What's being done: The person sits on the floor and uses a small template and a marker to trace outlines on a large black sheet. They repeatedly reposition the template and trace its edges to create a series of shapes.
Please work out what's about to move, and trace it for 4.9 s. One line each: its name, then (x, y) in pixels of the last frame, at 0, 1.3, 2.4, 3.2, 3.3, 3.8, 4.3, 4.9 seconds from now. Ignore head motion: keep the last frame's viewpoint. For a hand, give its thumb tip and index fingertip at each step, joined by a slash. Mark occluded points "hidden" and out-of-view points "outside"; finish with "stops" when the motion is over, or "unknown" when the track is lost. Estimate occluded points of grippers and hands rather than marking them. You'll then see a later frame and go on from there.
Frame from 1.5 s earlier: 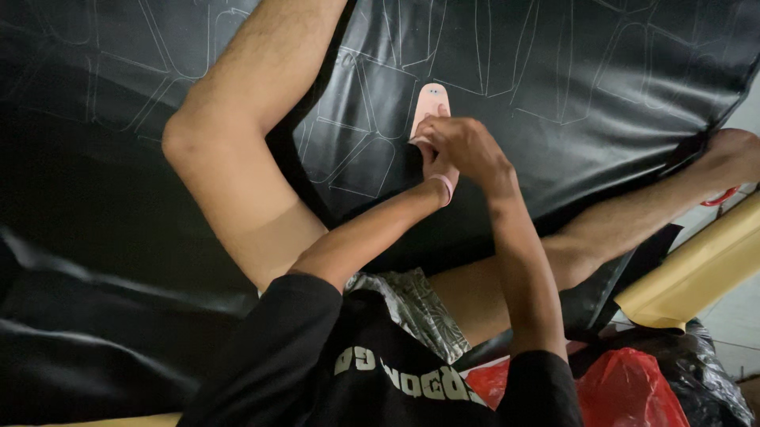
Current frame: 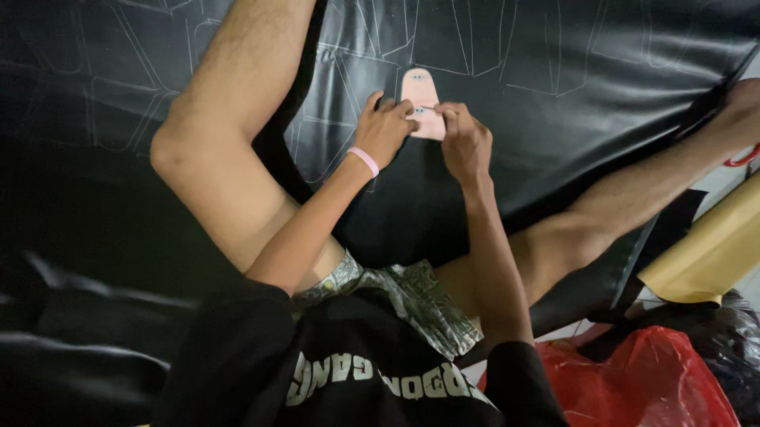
pink tapered template: (422, 107) (417, 105) (455, 110) (450, 108) (449, 107) (447, 106) (447, 99) (451, 106)
thin silver marker pen: (436, 108) (425, 74) hidden hidden hidden hidden (445, 135) (476, 111)
left hand: (404, 127)/(414, 130) (417, 119)/(435, 105) (426, 133)/(434, 108) (423, 131)/(429, 107) (423, 131)/(428, 106) (446, 127)/(444, 105) (471, 151)/(476, 133) (469, 145)/(472, 124)
right hand: (450, 115)/(443, 112) (446, 69)/(435, 68) (457, 152)/(477, 119) (453, 149)/(473, 118) (453, 149)/(472, 118) (460, 143)/(478, 113) (460, 134)/(458, 135) (456, 95)/(453, 75)

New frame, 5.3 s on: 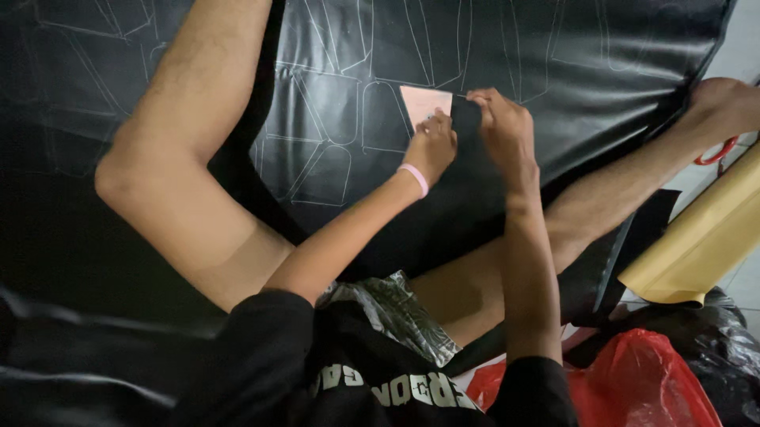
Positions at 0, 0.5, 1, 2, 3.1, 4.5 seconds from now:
pink tapered template: (427, 114) (432, 111) (433, 111) (428, 114) (465, 131) (462, 130)
thin silver marker pen: (469, 97) (441, 158) (453, 146) (446, 117) hidden hidden
left hand: (444, 137)/(443, 124) (429, 130)/(435, 126) (430, 144)/(444, 105) (426, 145)/(454, 98) (426, 132)/(439, 117) (454, 149)/(469, 130)
right hand: (483, 100)/(476, 98) (464, 170)/(447, 160) (472, 154)/(462, 149) (461, 117)/(452, 116) (468, 164)/(487, 130) (518, 123)/(522, 114)

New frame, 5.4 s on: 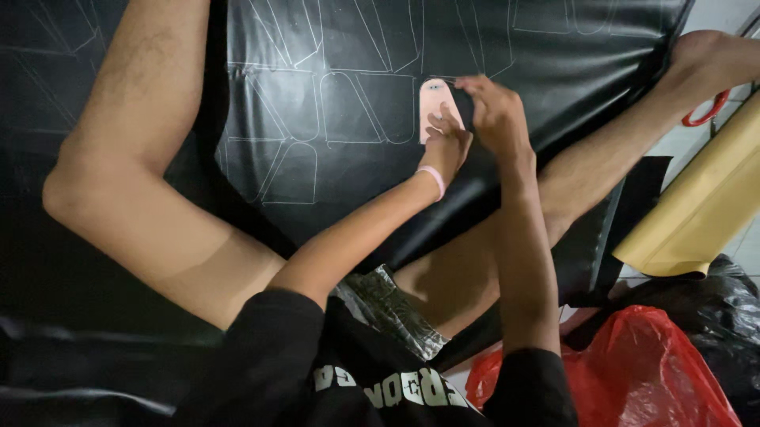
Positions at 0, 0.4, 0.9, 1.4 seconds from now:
thin silver marker pen: (450, 79) (465, 144) (468, 144) (454, 113)
left hand: (447, 137)/(453, 122) (423, 131)/(434, 125) (418, 130)/(432, 129) (414, 132)/(435, 129)
right hand: (478, 94)/(461, 87) (478, 161)/(465, 147) (490, 151)/(470, 140) (473, 112)/(459, 112)

